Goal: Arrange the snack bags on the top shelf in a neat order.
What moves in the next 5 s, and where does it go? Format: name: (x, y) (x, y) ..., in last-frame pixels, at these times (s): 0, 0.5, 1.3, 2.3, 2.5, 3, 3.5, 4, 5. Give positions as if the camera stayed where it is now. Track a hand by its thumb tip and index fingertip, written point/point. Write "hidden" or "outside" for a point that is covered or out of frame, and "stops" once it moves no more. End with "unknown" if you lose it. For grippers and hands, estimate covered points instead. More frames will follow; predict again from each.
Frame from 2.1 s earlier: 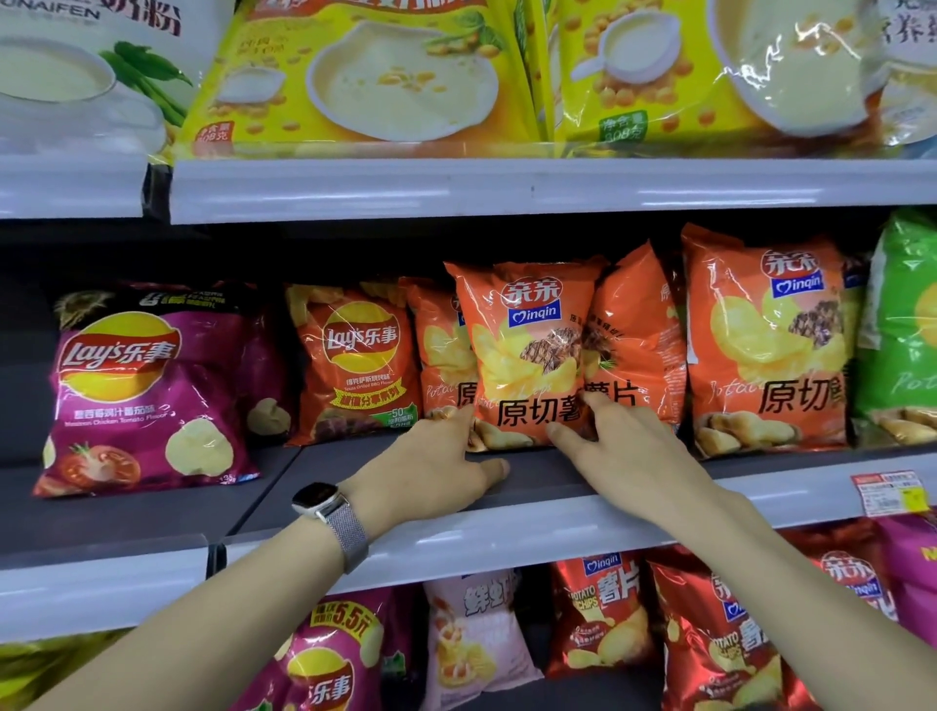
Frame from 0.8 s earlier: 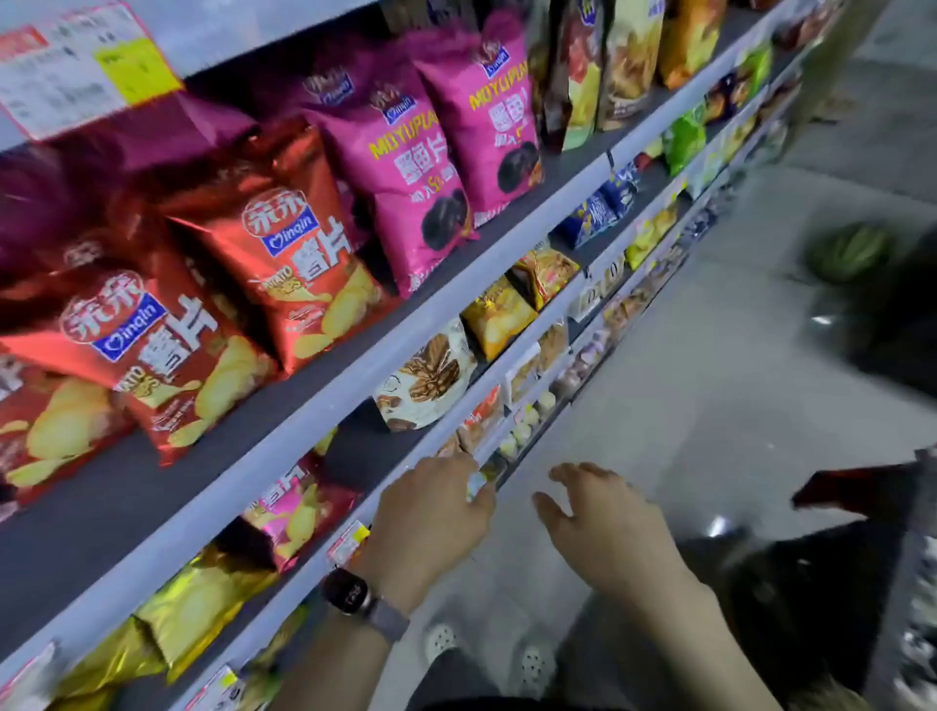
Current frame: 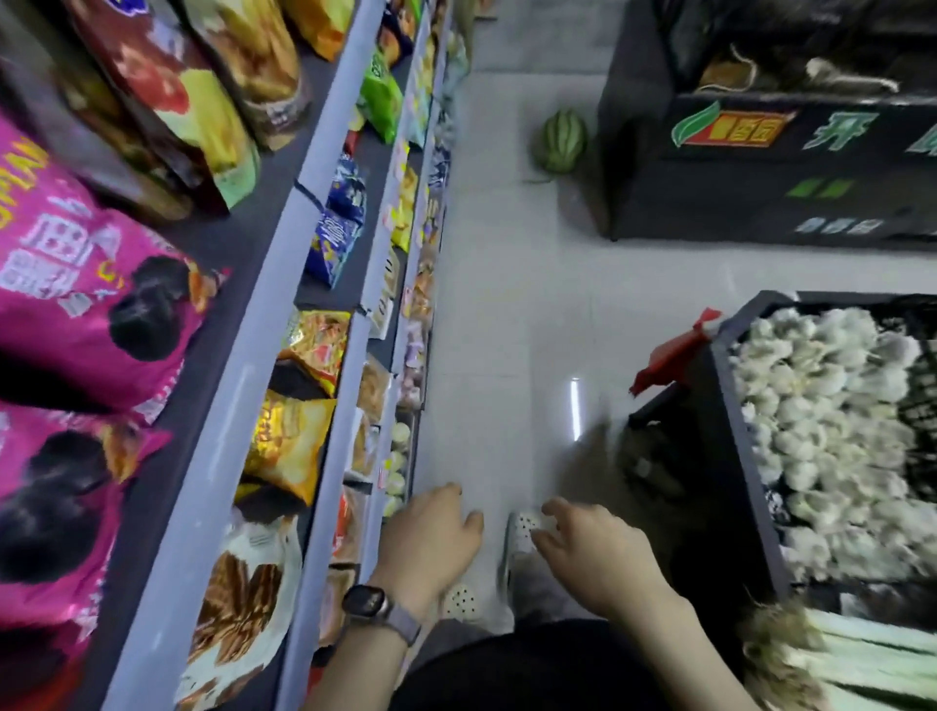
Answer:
left hand: (476, 505)/(461, 494) (536, 308)/(519, 314) (531, 125)/(521, 134) (563, 2)/(554, 15) outside outside outside outside outside
right hand: (537, 525)/(544, 513) (587, 298)/(588, 297) (563, 132)/(565, 140) outside outside outside outside outside outside

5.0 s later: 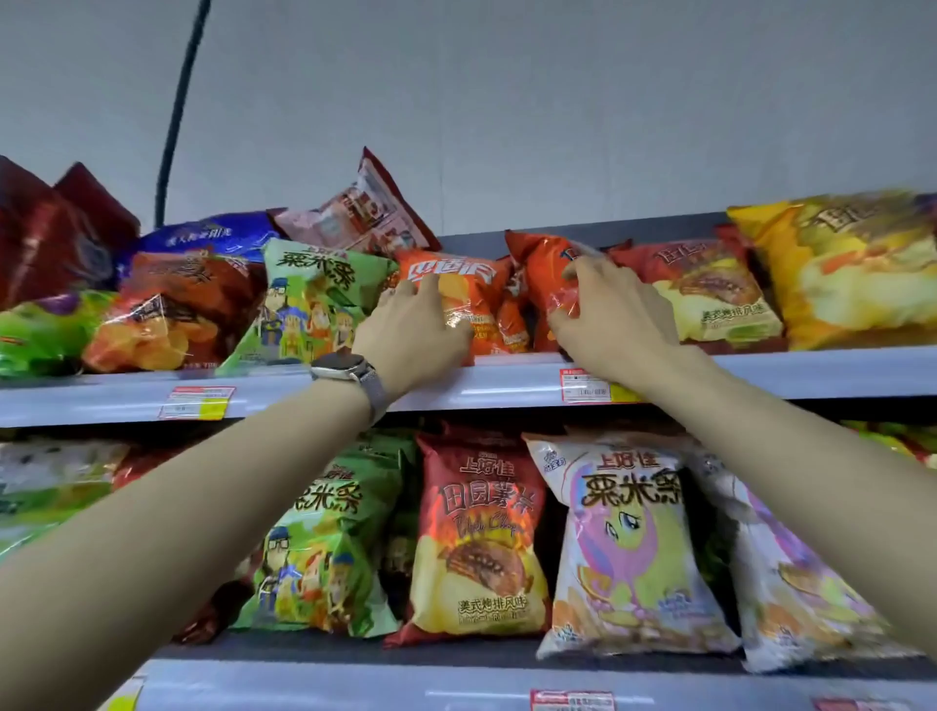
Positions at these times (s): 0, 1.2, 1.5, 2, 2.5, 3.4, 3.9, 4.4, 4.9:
red-orange tomato chip bag: (168, 312) (173, 301) (170, 305) (119, 236) outside (297, 282) (308, 301) stops
light green corn stick bag: (307, 305) (300, 303) (299, 301) (321, 227) (173, 311) (164, 317) stops
left hand: (463, 321)/(433, 289) (212, 301)/(170, 280) (211, 325)/(126, 297) (130, 235)/(101, 253) outside (315, 277)/(255, 246) (335, 309)/(261, 259) (430, 303)/(404, 317) (481, 297)/(450, 319)
right hand: (556, 309)/(571, 279) (296, 312)/(358, 291) (270, 329)/(334, 320) (290, 261)/(374, 216) (129, 322)/(226, 303) (353, 332)/(369, 294) (403, 330)/(419, 296) (523, 295)/(554, 252) (557, 291)/(592, 286)

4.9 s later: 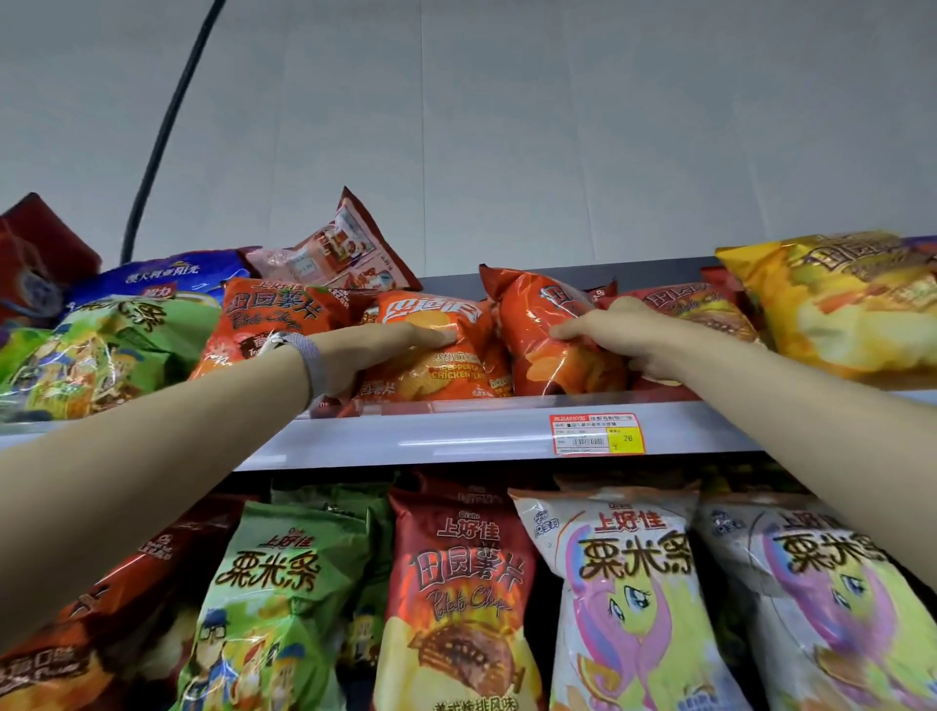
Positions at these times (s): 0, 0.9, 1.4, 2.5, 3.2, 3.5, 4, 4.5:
bright orange chicken chip bag with white lettering: (432, 349) (273, 210) (369, 211) (552, 340) stops
red-orange tomato chip bag: (553, 334) (452, 328) (418, 346) stops
red and cream steak chip bag: (695, 320) (695, 320) (695, 320) (695, 320) (695, 320) (695, 320) (688, 341) (687, 340)
yellow honey butter chip bag: (837, 308) (837, 308) (837, 308) (837, 308) (837, 308) (837, 308) (849, 314) (855, 276)
left hand: (464, 338)/(431, 363) (297, 196)/(255, 218) (392, 203)/(346, 218) (583, 327)/(496, 329) (614, 356)/(567, 377) (704, 370)/(647, 384) (728, 320)/(675, 338) (753, 333)/(724, 353)
right hand: (546, 333)/(582, 328) (436, 317)/(498, 291) (439, 316)/(475, 313) (581, 379)/(606, 380) (659, 361)/(667, 361) (805, 328)/(792, 318) (880, 300)/(883, 323) (888, 288)/outside

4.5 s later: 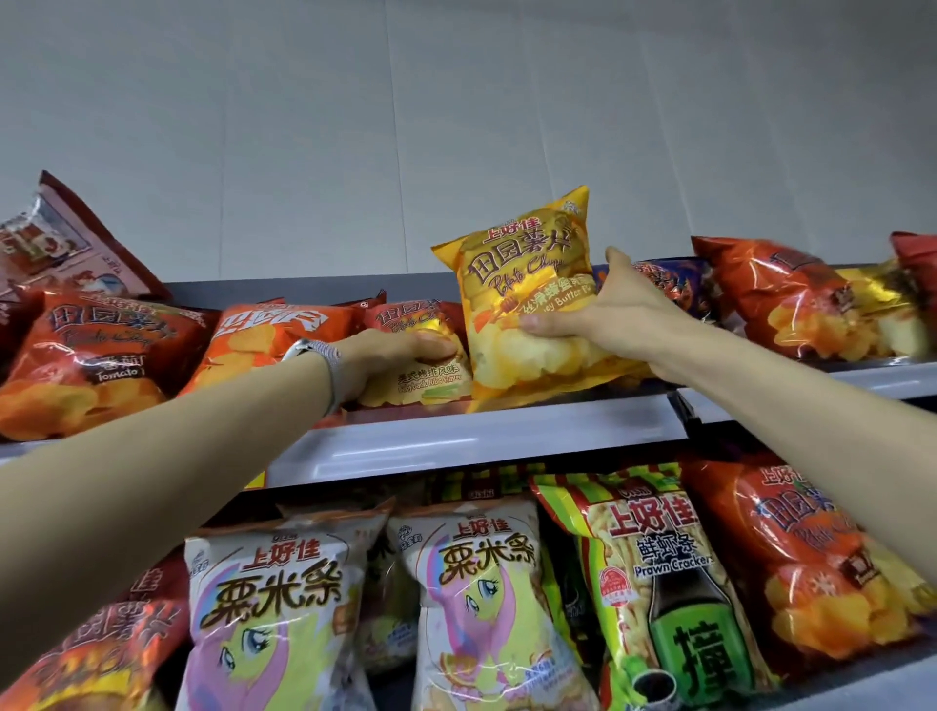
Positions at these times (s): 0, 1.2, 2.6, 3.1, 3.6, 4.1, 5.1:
red and cream steak chip bag: (417, 356) (274, 187) (515, 333) (508, 310) stops
yellow honey butter chip bag: (534, 301) (450, 317) (401, 329) (401, 329) (401, 329) (401, 329) hidden
left hand: (453, 352)/(436, 370) (300, 170)/(274, 192) (548, 323)/(463, 316) (532, 395)/(484, 369) (621, 382)/(577, 395) (825, 329)/(767, 339) (841, 301)/(790, 295)
right hand: (518, 316)/(607, 248) (442, 360)/(500, 321) (564, 360)/(578, 334) (573, 368)/(580, 359) (656, 367)/(670, 382) (913, 309)/(902, 322) (825, 343)/(876, 298)

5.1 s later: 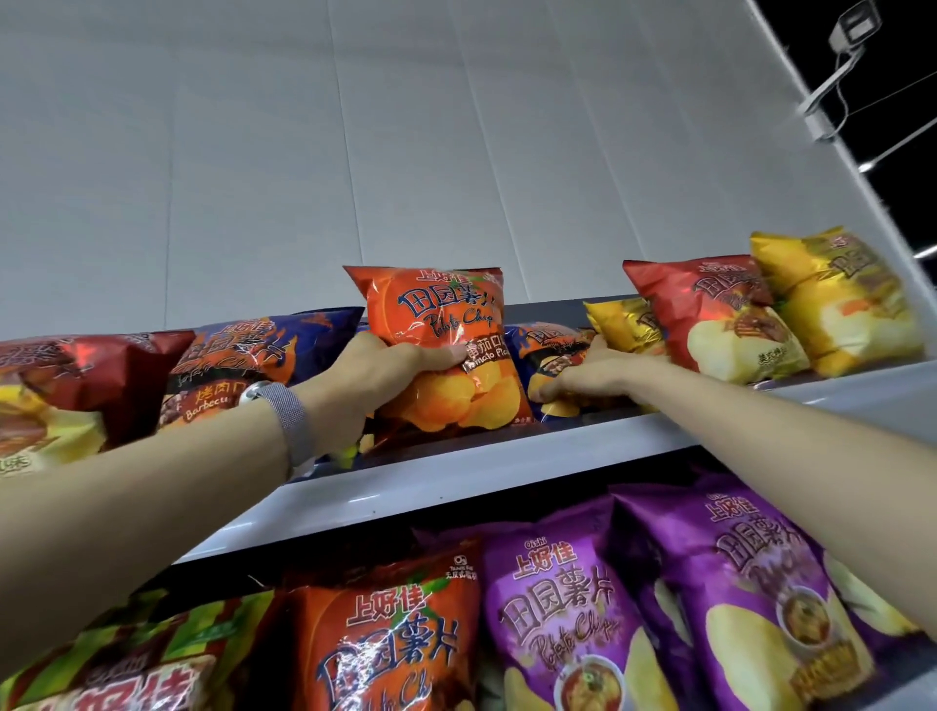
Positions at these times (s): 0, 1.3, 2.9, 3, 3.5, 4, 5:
red-orange tomato chip bag: (439, 349) (389, 182) (579, 353) (585, 350) (582, 352) (579, 354) (621, 366)
dark blue barbecue chip bag: (553, 367) (433, 370) (435, 341) stops
left hand: (471, 353)/(442, 346) (414, 191)/(370, 198) (587, 365)/(573, 378) (588, 363)/(564, 376) (598, 375)/(568, 392) (577, 378)/(597, 396) (756, 322)/(702, 352)
right hand: (535, 396)/(609, 334) (407, 392)/(466, 311) unknown

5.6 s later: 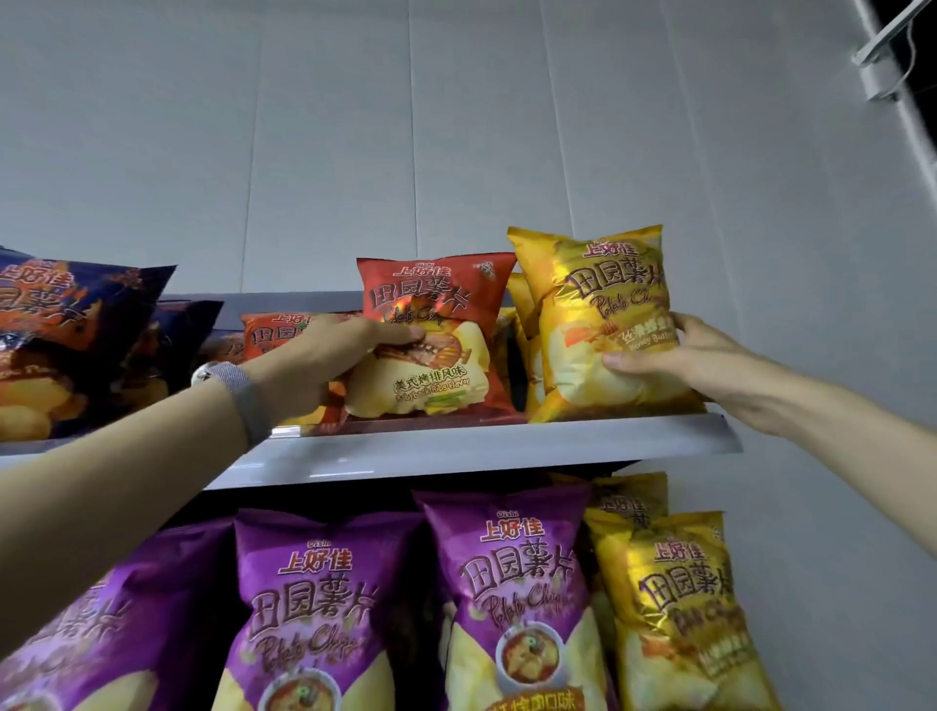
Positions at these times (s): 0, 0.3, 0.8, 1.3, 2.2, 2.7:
red and cream steak chip bag: (429, 337) (351, 266) (236, 218) (409, 216) (621, 322) (620, 320)
yellow honey butter chip bag: (603, 323) (554, 316) (419, 334) (431, 349) stops
left hand: (428, 337)/(410, 347) (349, 270)/(331, 276) (230, 226)/(201, 230) (398, 230)/(350, 218) (642, 390)/(579, 326) (622, 389)/(590, 367)
right hand: (597, 373)/(623, 329) (536, 372)/(568, 325) (390, 358)/(449, 335) (553, 272)/(536, 290) (627, 368)/(632, 355) (652, 364)/(653, 376)

